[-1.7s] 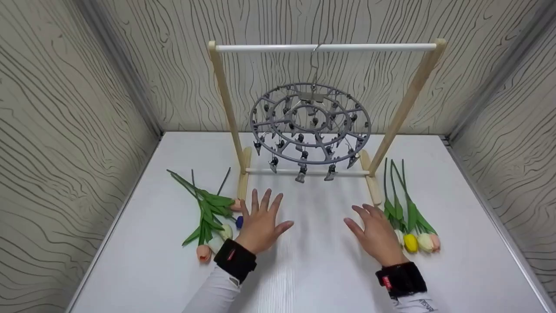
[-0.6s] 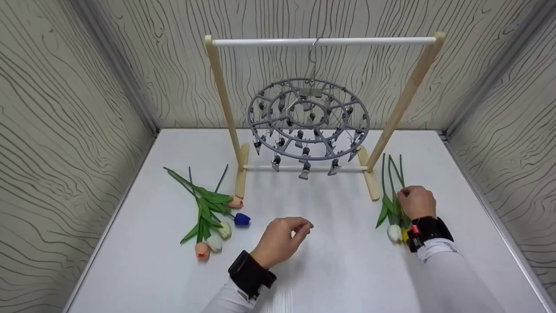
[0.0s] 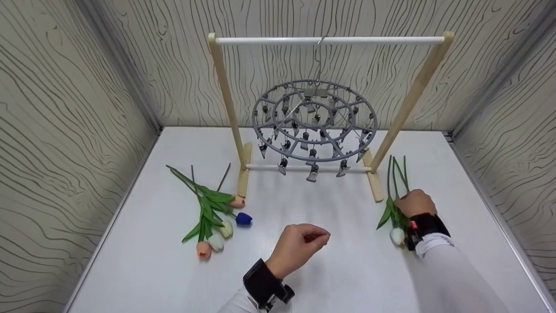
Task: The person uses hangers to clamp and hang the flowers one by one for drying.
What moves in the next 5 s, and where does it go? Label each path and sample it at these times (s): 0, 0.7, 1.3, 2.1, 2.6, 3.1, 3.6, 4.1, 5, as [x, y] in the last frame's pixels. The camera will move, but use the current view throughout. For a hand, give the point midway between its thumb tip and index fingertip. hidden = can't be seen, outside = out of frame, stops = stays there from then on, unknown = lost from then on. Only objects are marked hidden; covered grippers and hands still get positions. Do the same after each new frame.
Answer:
yellow tulip: [406, 200] [406, 196] [389, 204] [332, 227] [321, 231] [307, 227] [298, 218] [296, 215] [305, 211]
left hand: [337, 244] [321, 233] [312, 227] [302, 215] [307, 216] [305, 214] [294, 204] [300, 208] [315, 218]
right hand: [406, 212] [412, 199] [394, 214] [338, 239] [328, 242] [327, 234] [321, 246] [319, 244] [318, 242]

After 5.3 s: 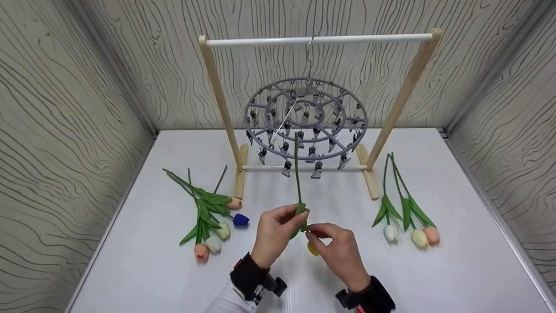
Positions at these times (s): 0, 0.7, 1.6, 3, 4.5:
yellow tulip: [301, 207] [299, 203] [299, 201] [297, 189] [303, 183]
left hand: [315, 219] [311, 214] [310, 211] [308, 199] [313, 193]
right hand: [313, 239] [326, 224] [326, 176] stops

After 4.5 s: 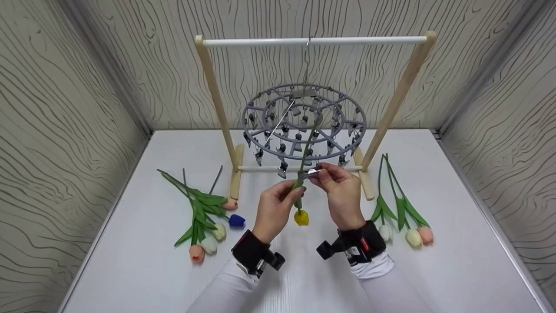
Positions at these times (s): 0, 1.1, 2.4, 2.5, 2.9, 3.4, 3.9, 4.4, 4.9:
yellow tulip: [300, 183] [301, 182] [292, 183] [292, 184] [291, 185] [280, 183] [272, 184] [269, 177] [263, 171]
left hand: [309, 194] [310, 191] [301, 191] [301, 192] [298, 193] [288, 192] [281, 189] [277, 184] [270, 182]
right hand: [324, 176] [323, 174] [312, 178] [313, 177] [316, 177] [319, 191] [329, 204] [336, 205] [343, 206]

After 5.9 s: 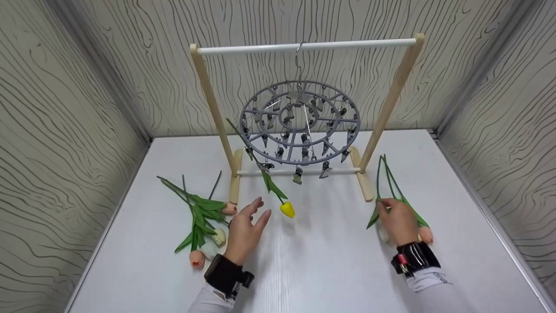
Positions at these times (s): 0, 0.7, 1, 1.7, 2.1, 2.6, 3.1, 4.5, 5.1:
pale blue-white tulip: [379, 200] [378, 200] [377, 200] [379, 207] [379, 207] [373, 203] [341, 217] [293, 204] [292, 205]
left hand: [272, 211] [294, 233] [313, 245] [325, 251] [323, 245] [317, 227] [310, 212] [297, 206] [296, 208]
right hand: [385, 210] [386, 217] [389, 218] [388, 225] [386, 224] [379, 223] [349, 233] [309, 219] [316, 229]

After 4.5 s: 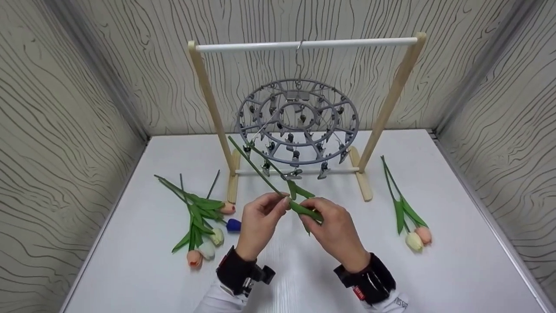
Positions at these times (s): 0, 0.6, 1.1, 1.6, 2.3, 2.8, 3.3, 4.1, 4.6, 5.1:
pale blue-white tulip: [292, 204] [292, 206] [290, 217] [288, 219] [289, 219] [291, 218] [292, 217] [294, 214] [290, 208] [295, 200]
left hand: [296, 206] [295, 208] [295, 216] [293, 218] [294, 219] [296, 218] [298, 216] [298, 212] [293, 205] [296, 203]
right hand: [308, 219] [315, 230] [309, 242] [311, 245] [352, 186] [343, 164] [339, 173] [321, 186] [319, 189] [317, 190]

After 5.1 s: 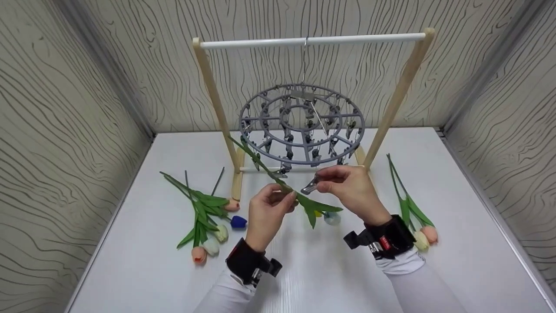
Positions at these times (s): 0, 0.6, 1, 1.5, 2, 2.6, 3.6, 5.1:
pale blue-white tulip: [300, 197] [303, 199] [301, 196] [301, 196] [303, 195] [302, 197] [289, 187] [287, 182]
left hand: [300, 201] [301, 196] [304, 195] [306, 194] [308, 195] [308, 194] [294, 189] [287, 211]
right hand: [322, 188] [320, 190] [322, 189] [322, 189] [322, 189] [320, 189] [325, 196] [356, 220]

